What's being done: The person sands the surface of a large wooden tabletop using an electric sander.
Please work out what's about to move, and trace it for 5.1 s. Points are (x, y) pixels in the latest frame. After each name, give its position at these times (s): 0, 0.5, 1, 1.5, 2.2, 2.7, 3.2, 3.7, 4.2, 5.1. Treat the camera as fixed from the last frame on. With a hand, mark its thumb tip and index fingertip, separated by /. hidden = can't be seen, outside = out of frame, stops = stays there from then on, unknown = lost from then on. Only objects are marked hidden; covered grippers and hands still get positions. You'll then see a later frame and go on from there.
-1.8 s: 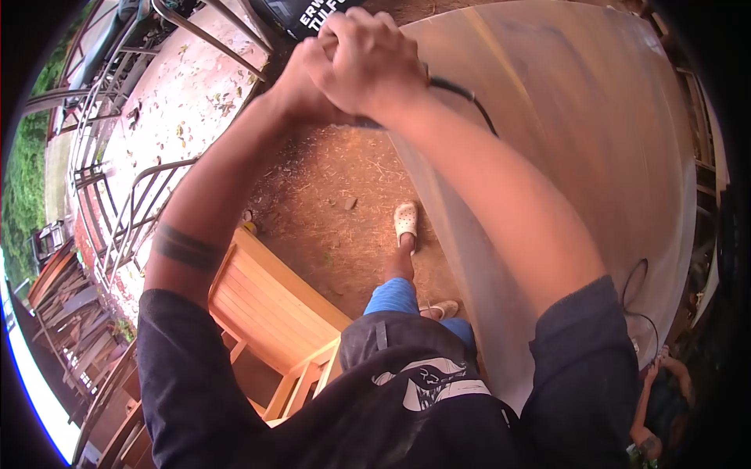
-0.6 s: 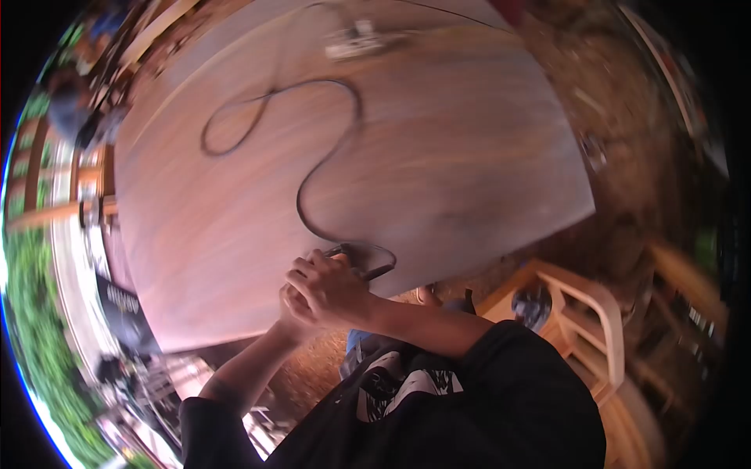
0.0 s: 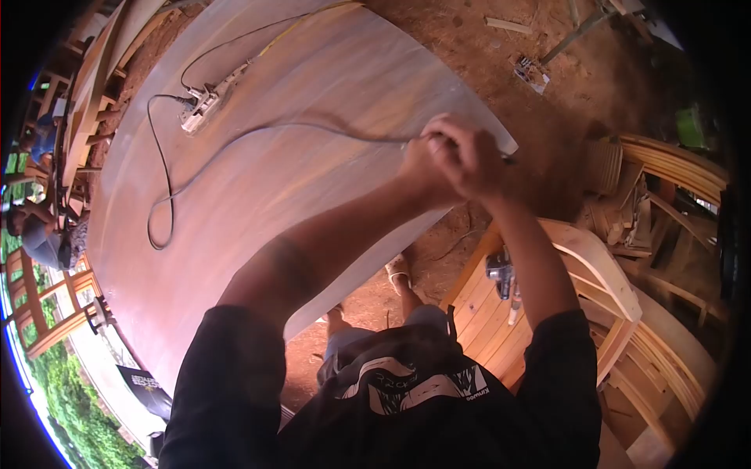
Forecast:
orange and black electric sander: (460, 166) (379, 175) (212, 347) (182, 400) (178, 420) (169, 407) (168, 392) (187, 374) (217, 335) (413, 153)
left hand: (476, 179)/(474, 160) (433, 176)/(434, 154) (237, 339)/(220, 328) (189, 394)/(180, 390) (173, 414)/(166, 413) (165, 403)/(157, 401) (171, 388)/(163, 385) (200, 378)/(186, 368) (234, 347)/(215, 334) (428, 168)/(427, 143)
right hand: (435, 136)/(433, 139) (386, 148)/(383, 142) (194, 356)/(196, 343) (172, 405)/(171, 400) (166, 427)/(165, 421) (157, 414)/(158, 408) (159, 398)/(160, 392) (174, 387)/(174, 379) (198, 355)/(199, 341) (371, 137)/(374, 132)

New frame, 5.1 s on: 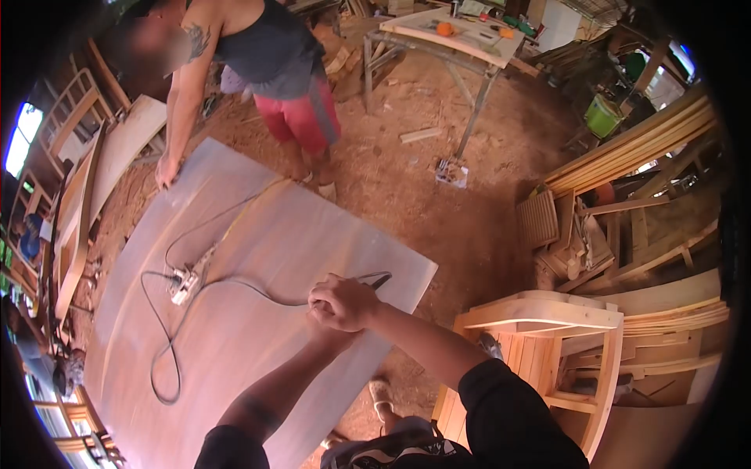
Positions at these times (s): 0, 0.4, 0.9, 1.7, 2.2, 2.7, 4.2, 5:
orange and black electric sander: (350, 312) (372, 252) (343, 238) (244, 378) (205, 458) outside outside outside
left hand: (364, 318)/(359, 300) (385, 251)/(382, 239) (364, 222)/(360, 212) (269, 370)/(260, 359) (220, 455)/(206, 445) outside outside outside
right hand: (317, 311)/(319, 306) (351, 239)/(349, 236) (327, 210)/(326, 209) (223, 374)/(227, 367) (193, 462)/(193, 455) outside outside outside

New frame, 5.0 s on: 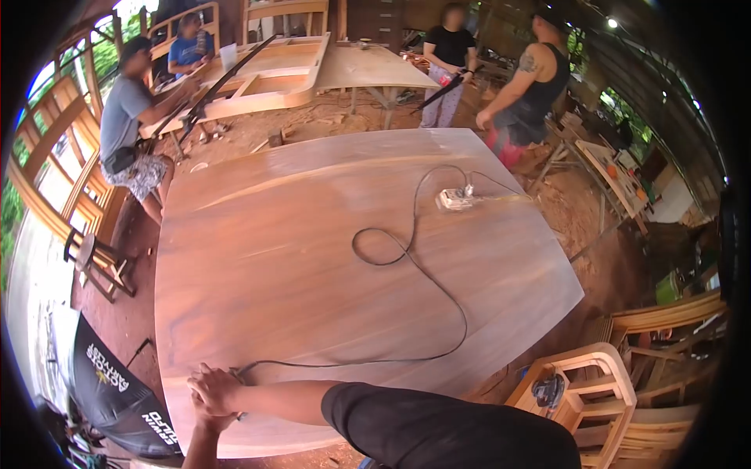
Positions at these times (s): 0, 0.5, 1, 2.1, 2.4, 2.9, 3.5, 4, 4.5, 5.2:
orange and black electric sander: (228, 392) (319, 362) (435, 321) (546, 254) (558, 243) (569, 234) (554, 237) (521, 248) (462, 262) (317, 318)
left hand: (242, 406)/(225, 375) (322, 373)/(311, 343) (439, 328)/(433, 303) (549, 264)/(550, 251) (561, 254)/(560, 242) (574, 240)/(573, 235) (560, 238)/(555, 229) (528, 244)/(523, 232) (470, 264)/(462, 246) (327, 315)/(317, 298)
right hand: (200, 399)/(196, 387) (294, 367)/(292, 357) (418, 318)/(414, 311) (540, 242)/(536, 242) (557, 230)/(553, 230) (571, 220)/(567, 221) (552, 216)/(548, 217) (513, 227)/(509, 227) (451, 245)/(447, 244) (291, 306)/(292, 303)

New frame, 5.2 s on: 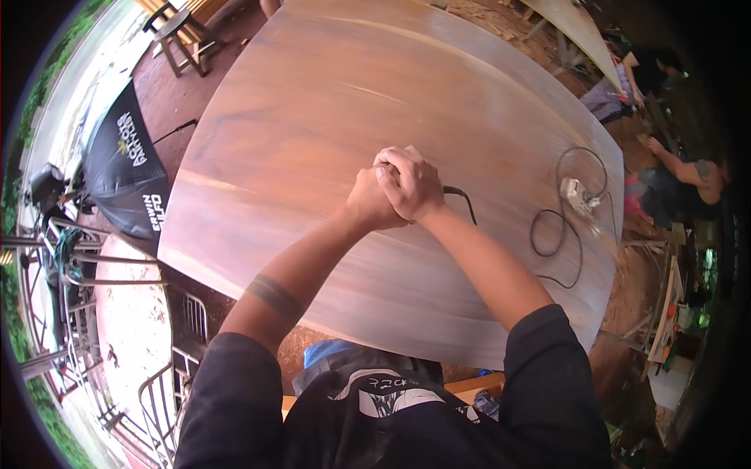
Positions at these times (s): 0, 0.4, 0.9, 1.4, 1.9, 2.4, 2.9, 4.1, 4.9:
orange and black electric sander: (397, 202) (328, 207) (466, 255) (562, 293) (577, 301) (509, 258) (334, 179) (155, 176) (274, 169)
left hand: (408, 206)/(411, 180) (343, 209)/(341, 184) (462, 263)/(474, 243) (552, 301)/(569, 290) (580, 302)/(586, 293) (513, 264)/(527, 248) (366, 198)/(371, 183) (163, 170)/(162, 151) (285, 170)/(295, 145)
right hand: (381, 171)/(383, 168) (300, 179)/(304, 176) (462, 233)/(463, 224) (573, 276)/(573, 272) (596, 278)/(593, 275) (523, 230)/(520, 226) (343, 152)/(347, 150) (135, 147)/(143, 143) (258, 124)/(266, 125)

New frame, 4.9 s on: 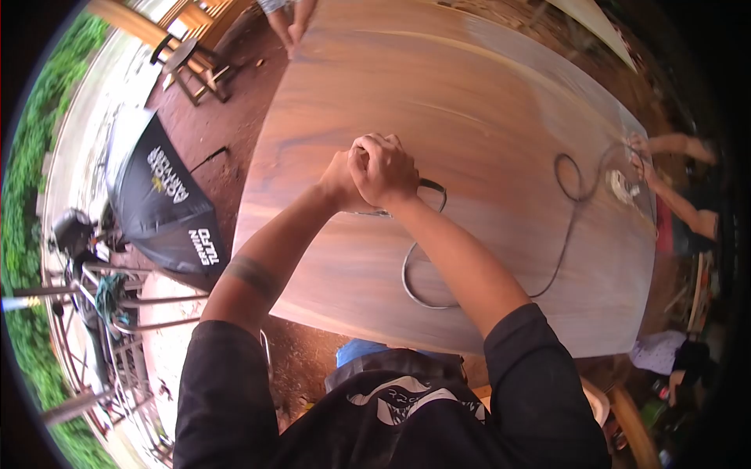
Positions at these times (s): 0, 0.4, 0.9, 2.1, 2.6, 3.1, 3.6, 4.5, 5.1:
orange and black electric sander: (373, 199) (504, 214) (557, 230) (257, 176) (226, 175) (288, 165) (428, 174) (590, 234) (624, 246)
left hand: (380, 198)/(389, 171) (509, 213)/(519, 190) (567, 232)/(571, 217) (270, 167)/(271, 147) (237, 166)/(235, 150) (303, 160)/(304, 142) (430, 177)/(441, 155) (589, 237)/(600, 225) (623, 249)/(631, 236)
right hand: (354, 153)/(359, 154) (508, 170)/(506, 169) (575, 190)/(570, 188) (230, 144)/(245, 138) (197, 149)/(211, 142) (260, 128)/(275, 122) (404, 135)/(411, 131) (600, 202)/(595, 198) (634, 219)/(631, 216)

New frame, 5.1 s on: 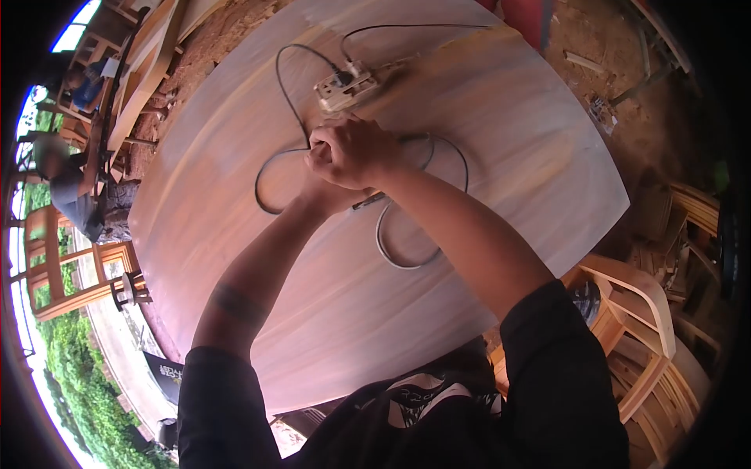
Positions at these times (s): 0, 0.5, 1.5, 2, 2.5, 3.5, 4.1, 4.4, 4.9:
orange and black electric sander: (361, 188) (463, 112) (558, 68) (545, 78) (572, 73) (538, 58) (460, 75) (422, 100) (341, 154)
left hand: (380, 181)/(372, 150) (479, 109)/(470, 81) (567, 55)/(564, 41) (556, 65)/(554, 47) (581, 65)/(577, 52) (550, 49)/(542, 34) (467, 60)/(461, 46) (435, 84)/(422, 67) (351, 133)/(344, 121)
right hand: (314, 156)/(322, 147) (426, 71)/(428, 70) (549, 19)/(541, 20) (519, 32)/(514, 33) (562, 28)/(554, 28) (519, 9)/(512, 10) (422, 30)/(423, 34) (378, 57)/(382, 58) (294, 123)/(302, 118)

